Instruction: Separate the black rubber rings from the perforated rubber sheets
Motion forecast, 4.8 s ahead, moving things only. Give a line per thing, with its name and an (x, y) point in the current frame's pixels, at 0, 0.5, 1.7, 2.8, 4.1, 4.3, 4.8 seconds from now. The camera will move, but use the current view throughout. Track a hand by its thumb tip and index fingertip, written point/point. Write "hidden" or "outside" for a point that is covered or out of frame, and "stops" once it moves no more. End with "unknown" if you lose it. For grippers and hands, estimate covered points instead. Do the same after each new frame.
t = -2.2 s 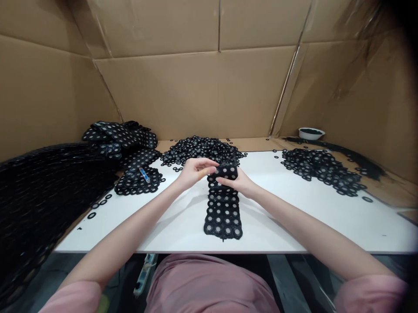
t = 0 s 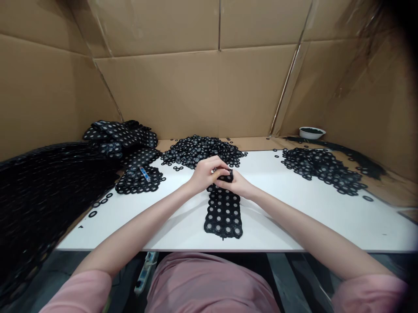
left hand: (228, 169)/(228, 171) (196, 146)/(196, 150) (218, 177)/(218, 174) (206, 153)/(205, 158) (226, 165)/(226, 171) (221, 156)/(222, 161) (196, 144)/(197, 145)
right hand: (215, 181)/(214, 178) (216, 177)/(217, 175) (219, 182)/(217, 176) (216, 182)/(218, 176) (218, 180)/(221, 183) (219, 177)/(224, 180) (220, 175)/(216, 173)

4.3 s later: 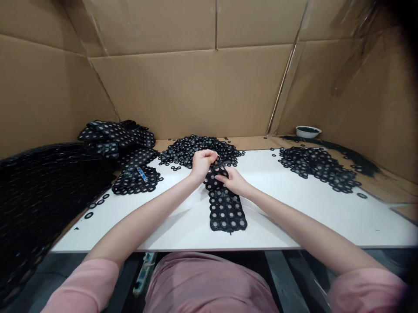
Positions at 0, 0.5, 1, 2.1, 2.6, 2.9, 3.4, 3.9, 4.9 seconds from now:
black perforated rubber sheet: (225, 201) (227, 199) (225, 197) (218, 192) (218, 193) (220, 194) (224, 196) (224, 195) (225, 200)
left hand: (219, 155)/(219, 160) (193, 144)/(194, 145) (219, 175)/(220, 163) (215, 171)/(216, 169) (218, 172)/(215, 171) (218, 172)/(219, 168) (199, 147)/(198, 148) (223, 170)/(226, 166) (255, 150)/(264, 139)
right hand: (216, 177)/(222, 180) (218, 174)/(213, 172) (226, 160)/(220, 164) (216, 178)/(215, 175) (215, 177)/(216, 176) (217, 177)/(217, 176) (216, 179)/(218, 174) stops

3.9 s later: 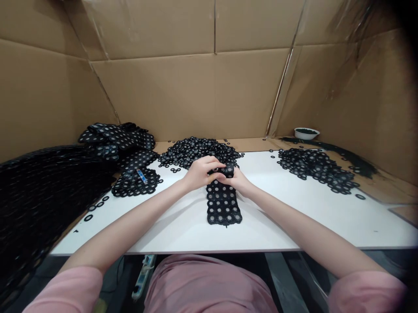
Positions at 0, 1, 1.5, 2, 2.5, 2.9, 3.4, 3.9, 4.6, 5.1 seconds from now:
black perforated rubber sheet: (223, 197) (224, 201) (226, 202) (227, 204) (225, 200) (223, 197) (221, 194) (218, 192) stops
left hand: (222, 172)/(225, 168) (253, 152)/(262, 141) (224, 172)/(228, 168) (225, 174)/(227, 177) (206, 152)/(207, 159) (196, 154)/(197, 151) (217, 178)/(216, 171) (216, 175)/(210, 176) (199, 155)/(197, 156) (214, 165)/(217, 158)
right hand: (216, 179)/(217, 174) (215, 181)/(216, 173) (216, 182)/(214, 176) (213, 182)/(213, 180) (212, 184)/(211, 183) (216, 174)/(217, 172) (220, 169)/(215, 175) (214, 182)/(213, 179) (212, 181)/(216, 180) (215, 178)/(215, 175)

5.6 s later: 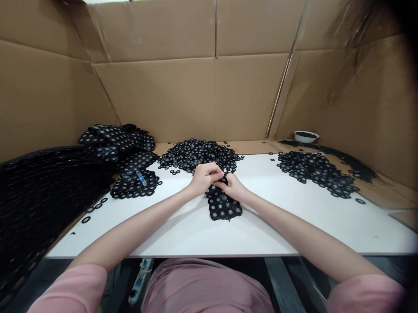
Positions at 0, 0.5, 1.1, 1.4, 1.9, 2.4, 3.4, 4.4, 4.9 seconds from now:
black perforated rubber sheet: (223, 200) (223, 199) (223, 201) (226, 192) (226, 191) (220, 189) stops
left hand: (224, 173)/(223, 178) (224, 173)/(225, 175) (221, 171)/(221, 174) (214, 152)/(212, 156) (202, 160)/(205, 155) (216, 177)/(216, 172) (216, 179)/(213, 177) stops
right hand: (214, 182)/(220, 187) (214, 182)/(220, 186) (213, 183)/(221, 187) (216, 178)/(222, 182) (223, 168)/(223, 173) (220, 176)/(217, 176) (216, 182)/(219, 180) stops

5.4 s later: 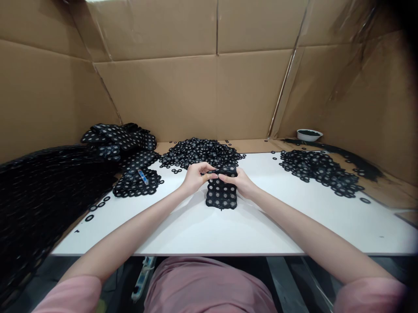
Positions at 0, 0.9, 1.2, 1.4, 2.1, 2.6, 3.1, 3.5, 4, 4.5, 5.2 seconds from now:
left hand: (218, 175)/(215, 172) (217, 173)/(218, 174) (199, 154)/(199, 156) (197, 151)/(197, 147) (225, 169)/(227, 174) (220, 163)/(223, 167) (206, 153)/(205, 149) (220, 179)/(221, 168) (217, 177)/(217, 168) (215, 174)/(212, 175) (216, 175)/(214, 175)

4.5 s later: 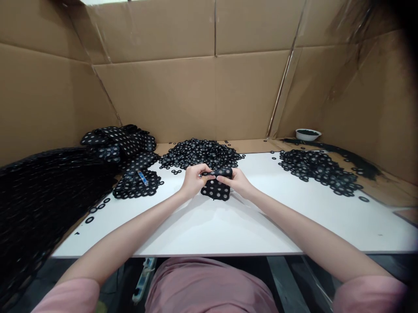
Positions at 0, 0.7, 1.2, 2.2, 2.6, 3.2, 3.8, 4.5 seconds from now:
left hand: (214, 174)/(212, 175) (215, 175)/(214, 175) (216, 173)/(216, 173) (214, 161)/(215, 154) (219, 167)/(222, 172) (262, 137)/(264, 133) (223, 173)/(227, 167) (208, 154)/(209, 160)
right hand: (217, 178)/(219, 179) (216, 178)/(222, 181) (217, 176)/(222, 179) (218, 177)/(221, 176) (217, 177)/(231, 181) (217, 179)/(222, 182) (217, 180)/(225, 183) (215, 182)/(218, 185)

